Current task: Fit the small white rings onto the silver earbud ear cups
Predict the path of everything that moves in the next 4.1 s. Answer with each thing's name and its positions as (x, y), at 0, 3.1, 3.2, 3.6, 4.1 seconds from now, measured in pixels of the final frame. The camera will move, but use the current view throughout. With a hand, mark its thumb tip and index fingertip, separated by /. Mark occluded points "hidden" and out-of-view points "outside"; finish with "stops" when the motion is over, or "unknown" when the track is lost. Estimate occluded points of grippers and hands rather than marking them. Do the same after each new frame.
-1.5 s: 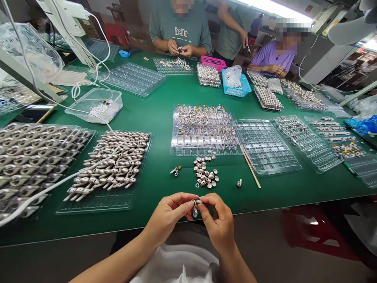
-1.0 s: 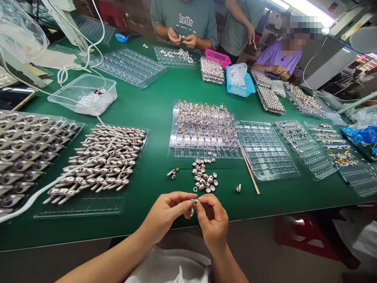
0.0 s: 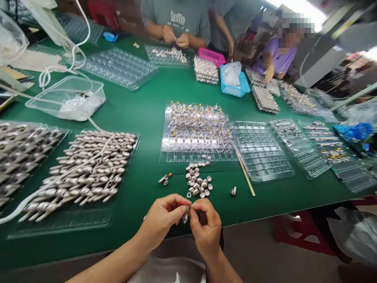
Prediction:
silver earbud with white stem: (186, 215) hidden (181, 174) (180, 170) (183, 174)

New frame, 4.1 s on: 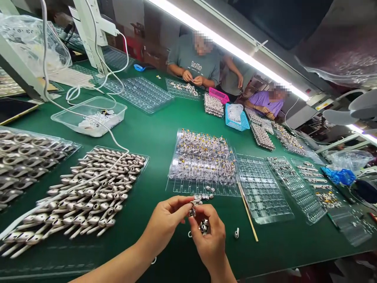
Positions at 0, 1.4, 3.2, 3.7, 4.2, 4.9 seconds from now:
silver earbud with white stem: (193, 209) (194, 205) hidden hidden (187, 215) (198, 255)
right hand: (194, 219)/(195, 212) (198, 214)/(196, 206) (220, 205)/(213, 198) (218, 204)/(211, 198) (214, 206)/(207, 200) (199, 268)/(202, 255)

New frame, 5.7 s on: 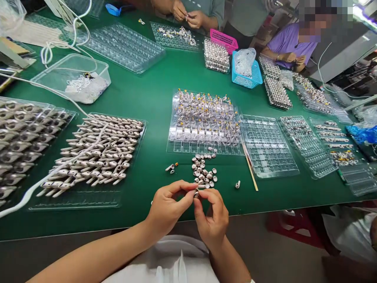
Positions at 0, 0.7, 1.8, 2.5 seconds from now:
silver earbud with white stem: (197, 193) (197, 192) (194, 201) (192, 202)
left hand: (195, 192)/(198, 189) (193, 195)/(199, 192) (191, 203)/(195, 201) (188, 204)/(194, 202)
right hand: (198, 201)/(200, 196) (199, 198)/(199, 190) (197, 204)/(195, 199) (194, 205)/(193, 199)

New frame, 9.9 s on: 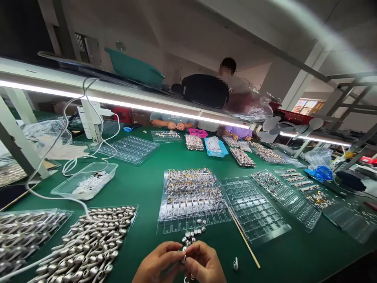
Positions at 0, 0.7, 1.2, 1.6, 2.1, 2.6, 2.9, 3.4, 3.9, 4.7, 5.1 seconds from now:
silver earbud with white stem: (184, 258) outside outside outside outside outside outside outside outside outside outside
left hand: (181, 262)/(185, 256) outside outside outside outside outside outside outside outside outside outside
right hand: (186, 262)/(183, 258) outside outside outside outside outside outside outside outside outside outside

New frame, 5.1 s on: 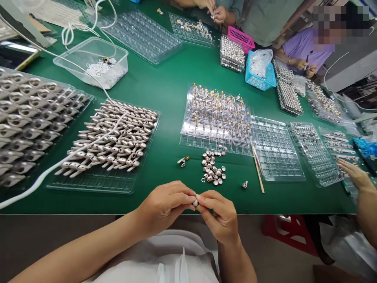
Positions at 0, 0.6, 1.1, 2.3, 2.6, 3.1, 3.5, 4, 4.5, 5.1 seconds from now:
silver earbud with white stem: (196, 202) (199, 199) (197, 196) (194, 193) (192, 195) (193, 193) (193, 193) (192, 193) (197, 192) (197, 197)
left hand: (193, 203)/(198, 204) (195, 198)/(200, 197) (198, 201)/(197, 196) (195, 191)/(193, 190) (195, 192)/(194, 190) (191, 192)/(194, 191) (193, 191)/(196, 188) (191, 193)/(196, 190) (192, 194)/(202, 189) (195, 200)/(197, 197)
right hand: (200, 208)/(195, 201) (202, 204)/(201, 197) (200, 203)/(199, 195) (198, 202)/(196, 194) (194, 203)/(194, 195) (195, 200)/(194, 194) (194, 201)/(194, 194) (195, 200)/(194, 192) (200, 198)/(199, 191) (199, 202)/(197, 196)

